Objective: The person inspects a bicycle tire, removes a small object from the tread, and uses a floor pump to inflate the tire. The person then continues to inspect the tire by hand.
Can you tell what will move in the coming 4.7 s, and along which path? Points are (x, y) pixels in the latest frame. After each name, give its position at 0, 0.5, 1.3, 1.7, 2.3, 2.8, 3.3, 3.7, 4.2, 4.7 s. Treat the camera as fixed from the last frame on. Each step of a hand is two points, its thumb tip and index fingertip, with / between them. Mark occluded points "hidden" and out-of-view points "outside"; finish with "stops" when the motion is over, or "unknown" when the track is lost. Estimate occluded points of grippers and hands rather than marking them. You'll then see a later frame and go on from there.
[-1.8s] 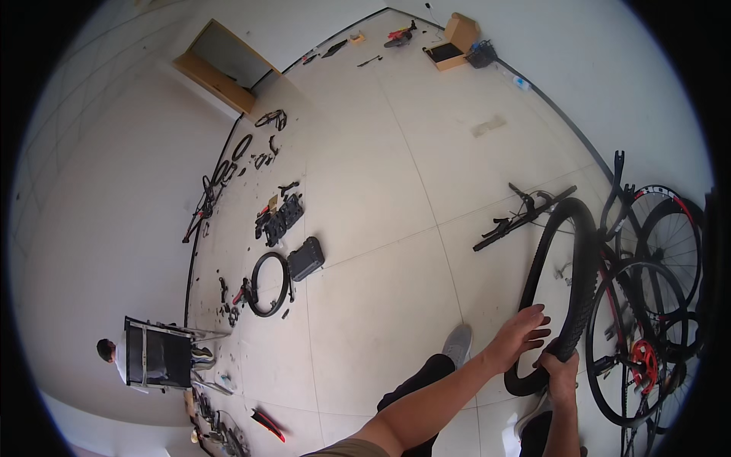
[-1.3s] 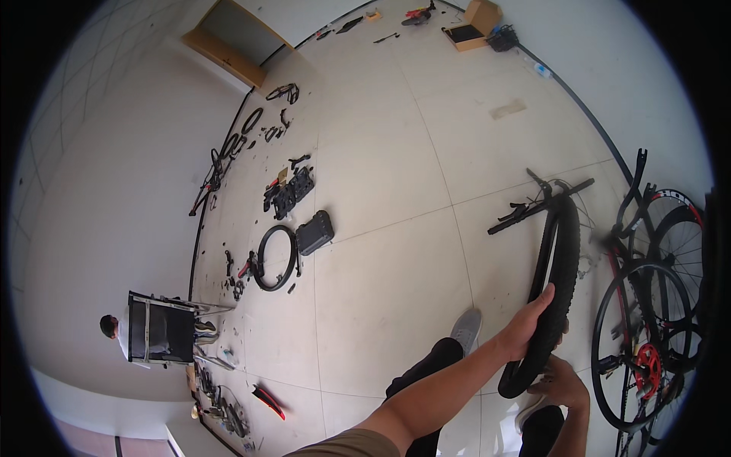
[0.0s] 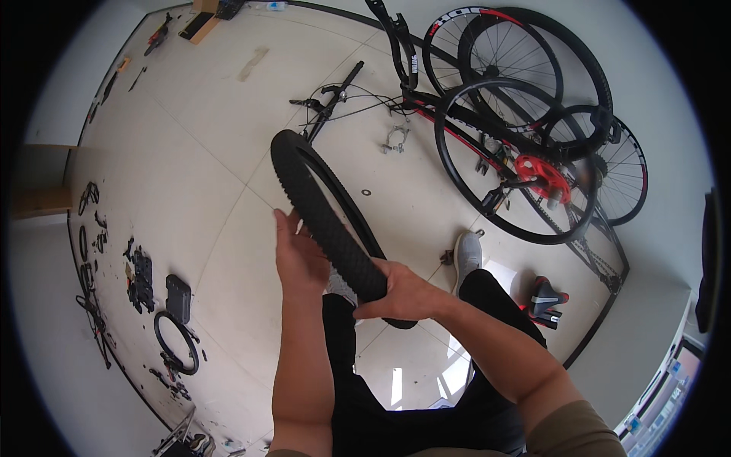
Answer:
black knobby bicycle tire: (326, 226) (298, 259) (304, 258) (304, 262) (308, 257) (345, 224) (364, 250) (373, 239) (413, 210) (412, 200)
left hand: (273, 213)/(314, 203) (261, 215)/(289, 192) (275, 217)/(305, 188) (274, 216)/(303, 187) (265, 213)/(306, 188) (323, 227)/(341, 214) (325, 218)/(350, 212) (339, 220)/(358, 208) (388, 254)/(364, 209) (397, 229)/(380, 197)
right hand: (359, 315)/(356, 284) (364, 313)/(335, 290) (354, 308)/(339, 306) (355, 309)/(341, 304) (356, 304)/(347, 298) (370, 249)/(363, 240) (372, 249)/(365, 243) (378, 243)/(361, 233) (413, 202)/(403, 189) (415, 199)/(411, 187)

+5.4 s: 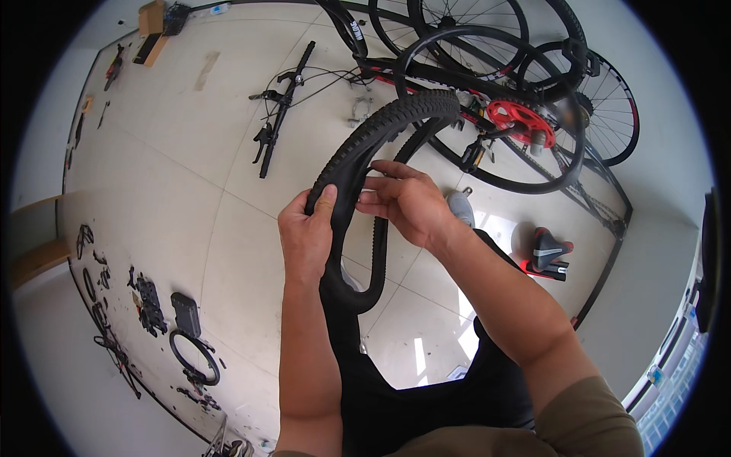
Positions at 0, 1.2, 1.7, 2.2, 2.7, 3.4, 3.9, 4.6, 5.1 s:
black knobby bicycle tire: (343, 183) (346, 178) (320, 176) (284, 182) (286, 186) (342, 178) (361, 183) (324, 177) (309, 189)
small curved black strip: hidden (385, 180) (375, 195) (401, 154) (389, 166) (376, 168) (402, 152) (436, 148) (364, 182)
left hand: (329, 186)/(330, 196) (333, 185)/(339, 197) (308, 182)/(318, 197) (279, 191)/(283, 201) (289, 191)/(293, 203) (344, 202)/(341, 216) (356, 214)/(356, 226) (327, 210)/(332, 222) (332, 207)/(317, 205)
right hand: (380, 188)/(375, 168) (390, 180)/(386, 182) (395, 194)/(393, 199) (394, 164)/(395, 168) (381, 175)/(384, 176) (390, 141)/(388, 155) (391, 146)/(388, 154) (430, 146)/(426, 153) (382, 157)/(377, 160)

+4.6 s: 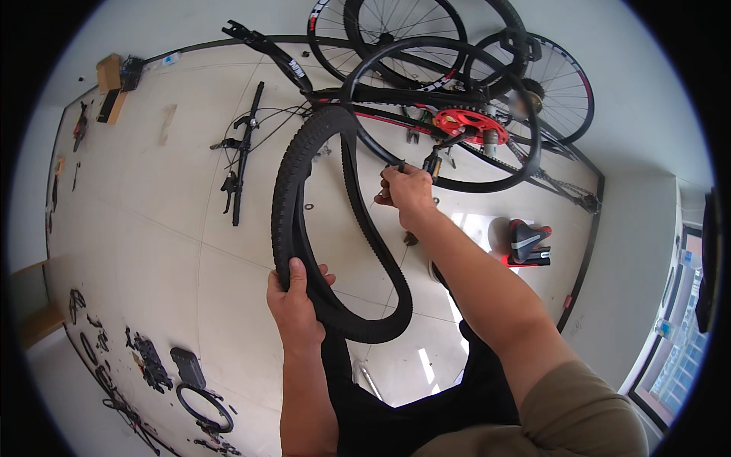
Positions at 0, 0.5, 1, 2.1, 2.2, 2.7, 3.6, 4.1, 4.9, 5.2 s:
black knobby bicycle tire: (288, 223) (276, 237) (285, 249) (311, 258) (311, 258) (312, 256) (350, 234) stops
small curved black strip: (392, 171) (325, 222) (348, 186) (330, 234) (335, 227) (322, 228) hidden hidden hidden hidden
left hand: (296, 254)/(304, 264) (299, 252)/(286, 250) (262, 251)/(297, 247) (316, 241)/(321, 244) (312, 243)/(318, 244) (310, 238)/(317, 239) (338, 228)/(339, 216) (334, 227)/(337, 219) (327, 227)/(333, 220) (332, 227)/(338, 217)
right hand: (385, 170)/(383, 177) (337, 195)/(333, 198) (369, 159)/(366, 162) (332, 243)/(335, 249) (332, 243)/(332, 244) (332, 234)/(331, 236) (346, 221)/(346, 225) stops

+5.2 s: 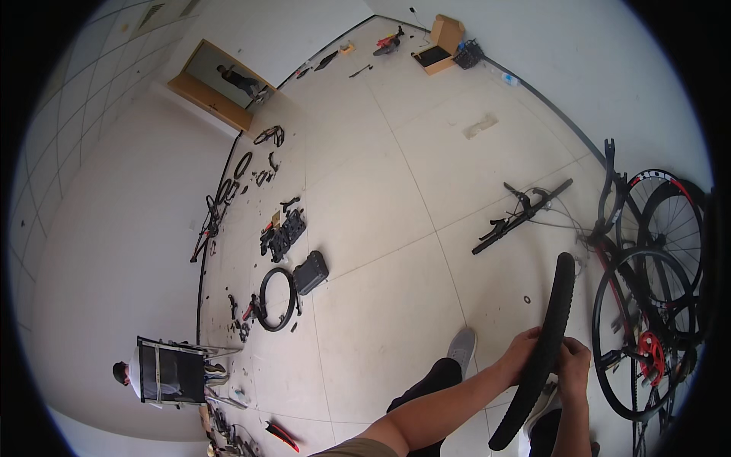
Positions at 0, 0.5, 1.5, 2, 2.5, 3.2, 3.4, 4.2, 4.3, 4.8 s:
black knobby bicycle tire: (547, 348) (545, 352) (520, 338) stops
left hand: (549, 335)/(556, 333) (544, 339)/(548, 334) (538, 329)/(537, 326) (538, 335)/(538, 332) (540, 341)/(539, 336) (541, 338)/(538, 336) (542, 344)/(540, 344) (542, 343)/(537, 345) unknown
right hand: (558, 339)/(552, 342) (556, 343)/(550, 345) (544, 349)/(539, 351) (544, 344)/(535, 348) (547, 345)/(538, 347) (551, 347)/(542, 345) (556, 342)/(548, 337) (551, 345)/(546, 343) (552, 345)/(546, 343) (550, 351)/(547, 345)

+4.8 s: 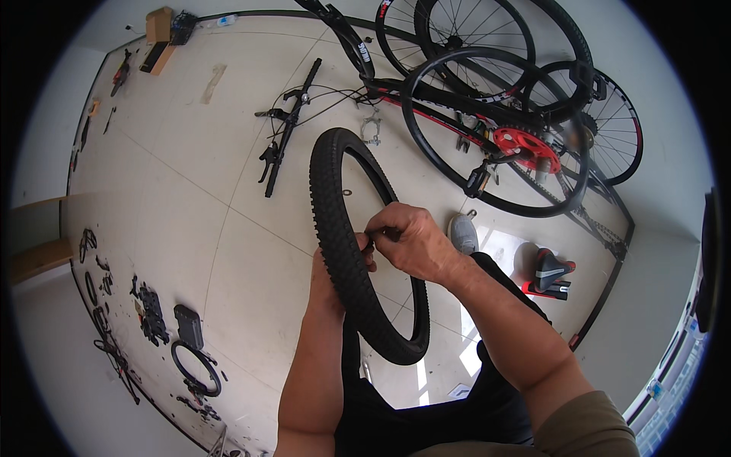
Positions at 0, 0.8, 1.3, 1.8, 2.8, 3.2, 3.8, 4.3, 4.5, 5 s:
small curved black strip: (377, 235) (369, 241) (364, 235) (368, 234) (369, 228) (361, 227) (355, 225) (356, 224) (355, 225) (353, 219)
left hand: (361, 236)/(363, 241) (359, 235)/(359, 240) (355, 232)/(356, 231) (358, 233)/(361, 228) (363, 233)/(366, 224) (361, 228)/(366, 225) (364, 233)/(366, 235) stops
right hand: (379, 238)/(373, 234) (393, 238)/(371, 233) (385, 240)/(365, 234) (372, 242)/(367, 232) (376, 229)/(372, 223) (373, 236)/(370, 227) (379, 223)/(376, 212) (380, 234)/(371, 230) stops

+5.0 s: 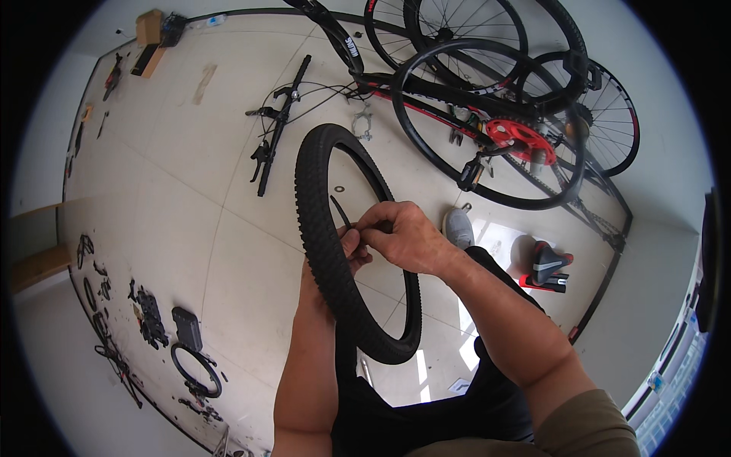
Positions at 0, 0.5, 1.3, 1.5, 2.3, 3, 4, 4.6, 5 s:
black knobby bicycle tire: (324, 249) (329, 249) (321, 249) (320, 249) (318, 249) (321, 249) (311, 249) (345, 255) (470, 199)
small curved black strip: (344, 216) (376, 246) (356, 231) (357, 229) (359, 228) (362, 227) (411, 179) (424, 179) (424, 179)
left hand: (353, 231)/(358, 229) (371, 243)/(373, 242) (345, 225)/(352, 230) (346, 223)/(350, 225) (347, 231)/(348, 228) (351, 233)/(351, 228) (281, 223)/(316, 215) (309, 222)/(310, 202) (245, 296)/(248, 268)
right hand: (369, 234)/(362, 232) (364, 222)/(362, 220) (370, 231)/(366, 229) (371, 233)/(365, 229) (371, 229)/(369, 226) (374, 228)/(368, 224) (415, 188)/(430, 175) (344, 324)/(361, 279) (426, 308)/(424, 214)

